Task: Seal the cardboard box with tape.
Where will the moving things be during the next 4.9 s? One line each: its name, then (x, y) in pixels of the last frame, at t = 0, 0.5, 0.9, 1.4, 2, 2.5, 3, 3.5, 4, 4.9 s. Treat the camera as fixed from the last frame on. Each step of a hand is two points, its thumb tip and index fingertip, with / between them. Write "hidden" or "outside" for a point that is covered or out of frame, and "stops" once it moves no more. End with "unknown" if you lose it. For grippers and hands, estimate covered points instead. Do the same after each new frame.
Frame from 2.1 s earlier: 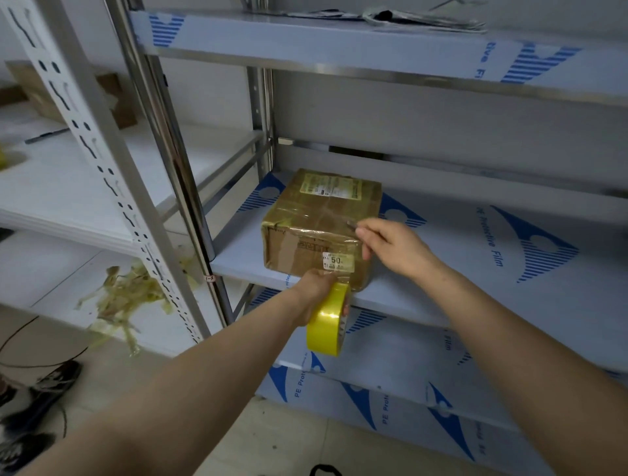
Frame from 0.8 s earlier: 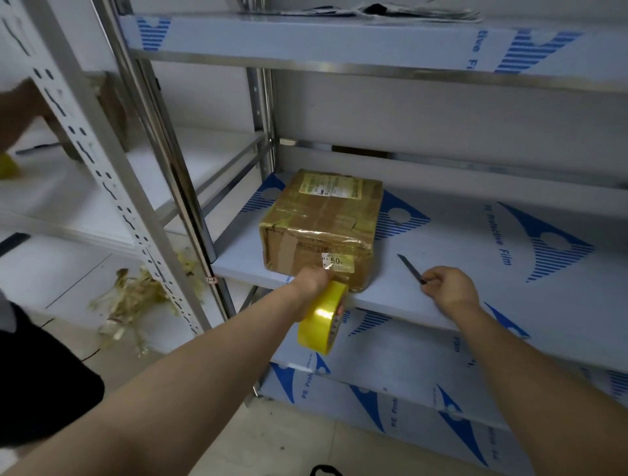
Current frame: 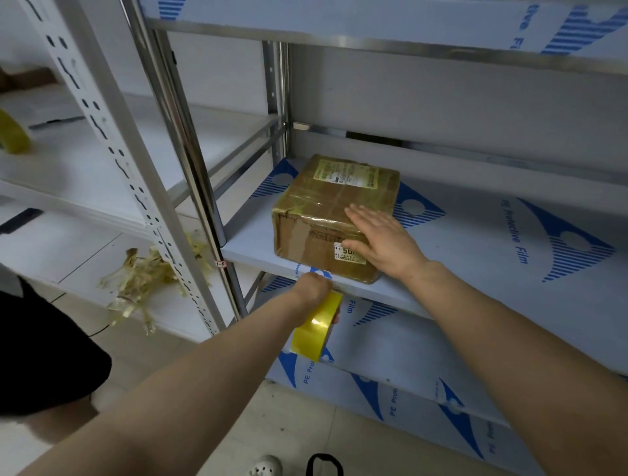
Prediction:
yellow tape roll: (317, 325) (317, 312) (315, 310) (312, 306) (333, 290) (360, 292) (368, 288) (368, 286) (381, 285) (398, 299)
left hand: (329, 283)/(335, 291) (329, 274)/(326, 275) (330, 265)/(331, 265) (327, 267)/(326, 269) (344, 273)/(340, 255) (296, 200)/(283, 193) (310, 232)/(314, 221) (310, 234)/(318, 231) (332, 239)/(338, 198) (381, 254)/(398, 223)
right hand: (342, 240)/(347, 204) (353, 256)/(347, 204) (345, 245)/(345, 205) (354, 241)/(346, 203) (351, 251)/(352, 258) (371, 241)/(374, 250) (379, 243)/(383, 249) (378, 242)/(383, 246) (397, 241)/(398, 249) (417, 257)/(417, 261)

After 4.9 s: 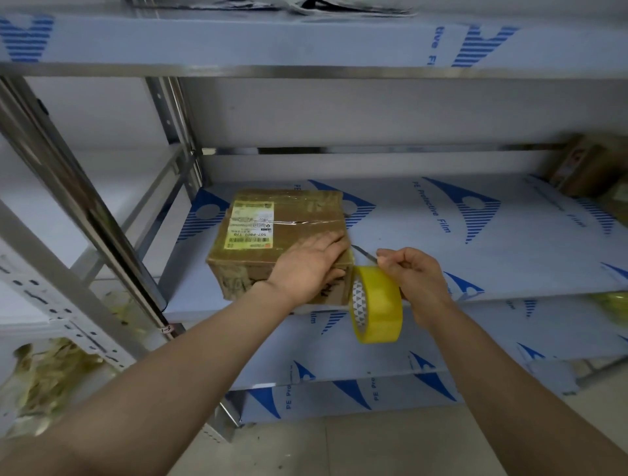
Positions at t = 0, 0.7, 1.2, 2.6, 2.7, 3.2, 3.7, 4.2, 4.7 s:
yellow tape roll: (376, 304) (381, 320) (373, 325) (355, 338) (357, 338) (354, 339) (354, 346) (352, 344) (359, 339)
left hand: (345, 266)/(350, 231) (335, 267)/(318, 226) (335, 269)/(326, 234) (308, 275)/(296, 251) (285, 257)/(277, 236) (254, 264)/(250, 246) (327, 274)/(302, 246) (328, 266)/(300, 252) (330, 271)/(340, 235)
right hand: (379, 260)/(382, 264) (372, 275)/(377, 277) (347, 282)/(354, 282) (337, 300)/(348, 304) (338, 297)/(348, 302) (337, 296)/(348, 301) (339, 306)/(349, 312) (336, 299)/(346, 307) (348, 301)/(355, 307)

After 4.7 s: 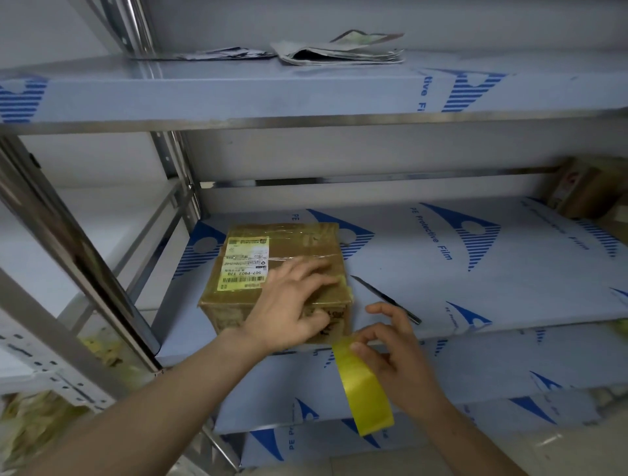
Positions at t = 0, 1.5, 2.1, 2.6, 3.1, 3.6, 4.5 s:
yellow tape roll: (362, 387) (388, 325) (347, 303) (325, 257) (325, 254) (322, 252) (340, 385)
left hand: (328, 312)/(338, 272) (355, 242)/(352, 254) (328, 211)/(317, 220) (326, 216)/(313, 218) (316, 226)/(300, 210) (342, 223)/(328, 233) (343, 216)/(324, 234)
right hand: (349, 343)/(357, 350) (374, 301)/(369, 321) (338, 289)/(332, 288) (319, 222)/(317, 242) (321, 213)/(322, 241) (319, 232)/(318, 256) (347, 341)/(349, 385)

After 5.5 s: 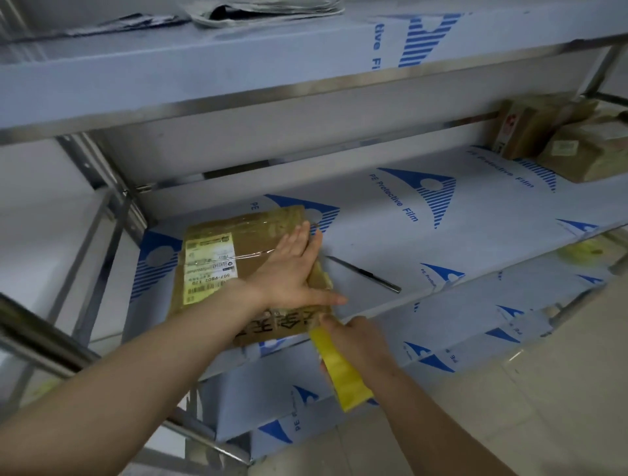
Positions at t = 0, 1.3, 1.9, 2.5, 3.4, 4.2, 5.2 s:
taped cardboard box with shipping label: (250, 278) (246, 274) (241, 288) (238, 305) (241, 301) (234, 291) (265, 361)
yellow tape roll: (341, 366) (323, 361) (303, 238) (293, 206) (343, 321) (339, 317) (363, 302)
left hand: (345, 297)/(320, 229) (327, 288)/(317, 232) (286, 214)/(267, 230) (304, 279)/(274, 190) (332, 204)/(286, 179) (326, 186)/(297, 205) (284, 287)/(293, 274)
right hand: (314, 309)/(325, 332) (313, 345)/(308, 350) (276, 204)/(270, 226) (289, 153)/(274, 197) (330, 299)/(332, 326) (326, 290)/(328, 316) (349, 271)/(341, 286)

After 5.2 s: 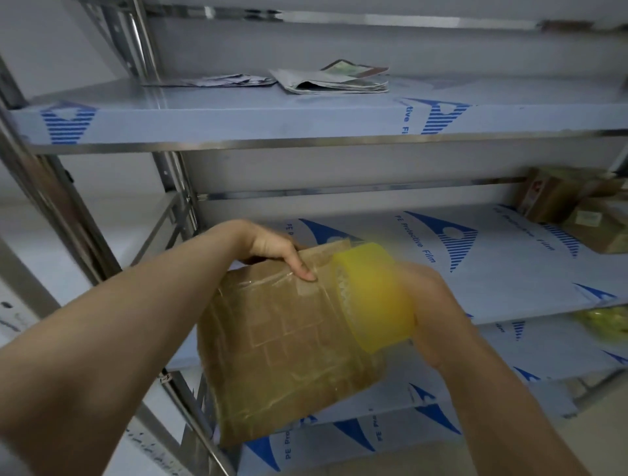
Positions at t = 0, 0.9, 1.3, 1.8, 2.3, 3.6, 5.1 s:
taped cardboard box with shipping label: (287, 339) (284, 292) (283, 289) (286, 289) (286, 284) (286, 284) (297, 290)
yellow tape roll: (373, 297) (327, 229) (369, 293) (371, 338) (360, 347) (359, 339) (372, 224)
left hand: (311, 285)/(319, 280) (323, 319)/(300, 252) (322, 317)/(300, 251) (322, 317)/(302, 252) (339, 276)/(300, 248) (355, 281)/(344, 248) (334, 235)/(322, 246)
right hand: (366, 273)/(358, 282) (318, 223)/(317, 233) (359, 268)/(361, 289) (367, 305)/(366, 334) (359, 318)/(361, 350) (353, 310)/(359, 345) (361, 190)/(360, 203)

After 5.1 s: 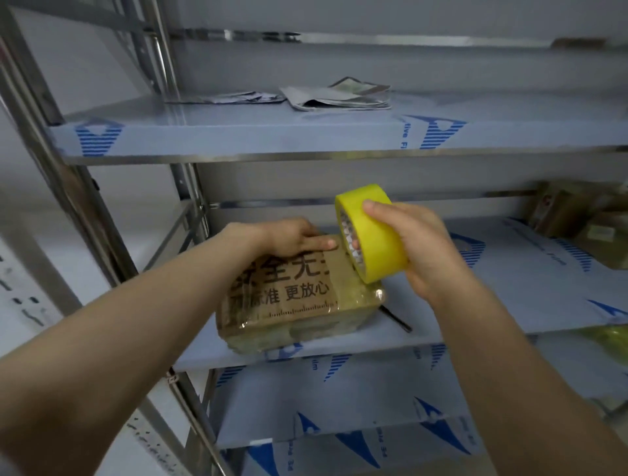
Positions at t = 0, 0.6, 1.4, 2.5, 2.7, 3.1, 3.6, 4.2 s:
taped cardboard box with shipping label: (299, 294) (288, 280) (298, 281) (296, 272) (296, 272) (291, 285) (289, 334) (293, 302)
yellow tape roll: (371, 233) (352, 213) (363, 299) (365, 298) (365, 298) (361, 298) (360, 283) (327, 233)
left hand: (336, 243)/(326, 254) (339, 270)/(317, 211) (352, 231)/(322, 229) (364, 240)/(353, 236) (383, 241)/(377, 238) (313, 278)/(315, 214) (302, 288)/(316, 277) (318, 336)/(311, 265)
right hand: (361, 200)/(360, 213) (348, 182)/(346, 202) (360, 281)/(368, 309) (363, 273)/(371, 304) (363, 270)/(370, 303) (360, 270)/(363, 292) (343, 263)/(347, 268) (323, 214)/(324, 226)

